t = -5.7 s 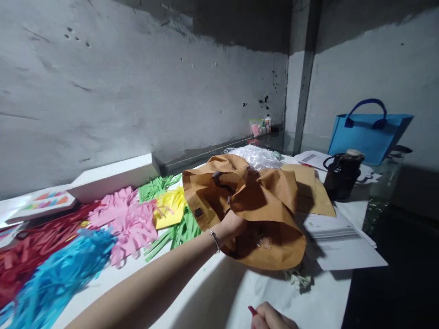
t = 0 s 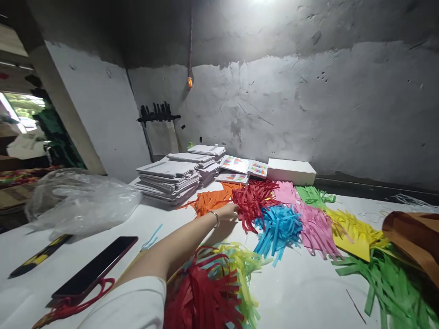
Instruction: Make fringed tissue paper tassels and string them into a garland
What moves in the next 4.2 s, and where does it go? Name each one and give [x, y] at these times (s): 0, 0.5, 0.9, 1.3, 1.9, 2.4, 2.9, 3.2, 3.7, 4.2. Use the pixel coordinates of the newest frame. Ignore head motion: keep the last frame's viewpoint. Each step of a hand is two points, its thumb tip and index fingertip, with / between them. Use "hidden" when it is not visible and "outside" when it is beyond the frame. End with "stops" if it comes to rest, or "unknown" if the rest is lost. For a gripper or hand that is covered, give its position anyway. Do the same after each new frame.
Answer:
stack of orange fringed tissue paper: [211, 200] [212, 206] [210, 208] [207, 209] [206, 206] [205, 210] stops
left hand: [238, 215]/[238, 210] [209, 217]/[210, 213] [207, 212]/[208, 211] [196, 204]/[197, 204] [198, 218]/[199, 220] [204, 228]/[208, 226] [196, 218]/[200, 213] [201, 226]/[205, 225] [195, 223]/[202, 224] [207, 228]/[209, 228]

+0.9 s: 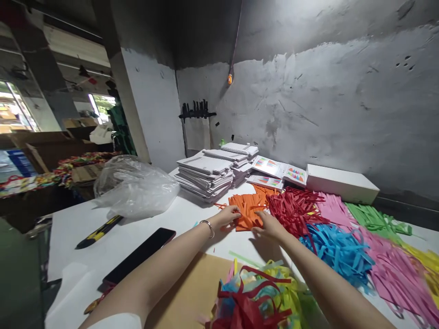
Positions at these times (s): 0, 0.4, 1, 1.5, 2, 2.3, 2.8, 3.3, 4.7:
left hand: [243, 214]/[243, 213] [231, 203]/[231, 203] [234, 219]/[234, 222] [242, 232]/[246, 232] [232, 219]/[236, 214] [238, 229]/[243, 229] [232, 225]/[239, 227] [246, 234]/[248, 234] [238, 222]/[242, 221]
right hand: [252, 223]/[253, 215] [252, 204]/[252, 199] [236, 228]/[238, 222] [249, 226]/[251, 225] [242, 230]/[246, 228] [248, 225]/[251, 222] [246, 230]/[249, 228] [255, 230]/[257, 228] [248, 231]/[253, 232]

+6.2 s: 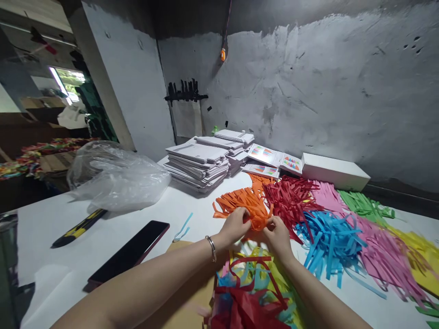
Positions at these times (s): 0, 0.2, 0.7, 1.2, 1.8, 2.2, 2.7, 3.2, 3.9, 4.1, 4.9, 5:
stack of orange fringed tissue paper: [246, 206] [245, 206] [250, 204] [238, 185] [249, 192] stops
orange fringed tissue sheet: hidden hidden [282, 210] [387, 260] hidden hidden hidden hidden hidden hidden hidden hidden
left hand: [249, 220]/[250, 221] [252, 231]/[253, 231] [239, 198]/[238, 200] [239, 164]/[236, 163] unknown
right hand: [261, 220]/[264, 224] [260, 220]/[264, 226] [292, 214]/[294, 219] outside unknown

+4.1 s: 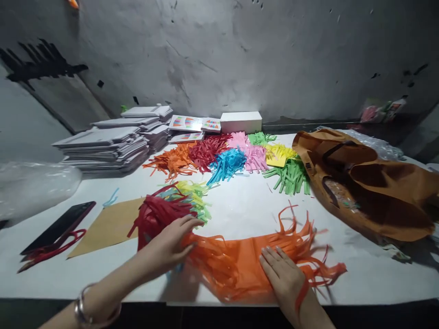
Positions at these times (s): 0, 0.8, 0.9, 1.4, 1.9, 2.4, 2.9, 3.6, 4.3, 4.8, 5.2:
left hand: [199, 244]/[209, 229] [239, 286]/[251, 278] [239, 288]/[250, 280] [241, 289]/[249, 292] [240, 287]/[250, 289] [237, 252]/[236, 261] [225, 248]/[229, 253] [228, 274]/[231, 274] [239, 253]/[239, 260] [240, 248]/[238, 252] [246, 260]/[247, 267]
right hand: [274, 269]/[257, 259] [318, 291]/[305, 265] [281, 298]/[267, 282] [271, 293]/[262, 292] [275, 287]/[260, 281] [266, 250]/[270, 263] [269, 272]/[256, 270] [270, 266]/[260, 266] [275, 256]/[272, 264] [266, 259]/[258, 259] [263, 263]/[257, 267]

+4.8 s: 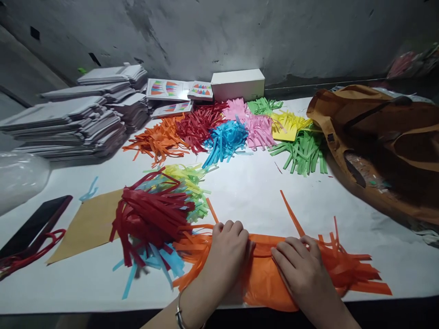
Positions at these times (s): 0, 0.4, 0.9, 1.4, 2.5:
orange fringed tissue sheet: [264, 249] [264, 261] [270, 259] [265, 260] [271, 254]
left hand: [248, 241]/[246, 245] [257, 257]/[259, 264] [247, 257]/[248, 262] [254, 259]/[259, 263] [252, 251]/[253, 254]
right hand: [283, 258]/[272, 256] [280, 264]/[270, 265] [293, 248]/[293, 255] [276, 258]/[274, 272] [289, 246]/[288, 254]

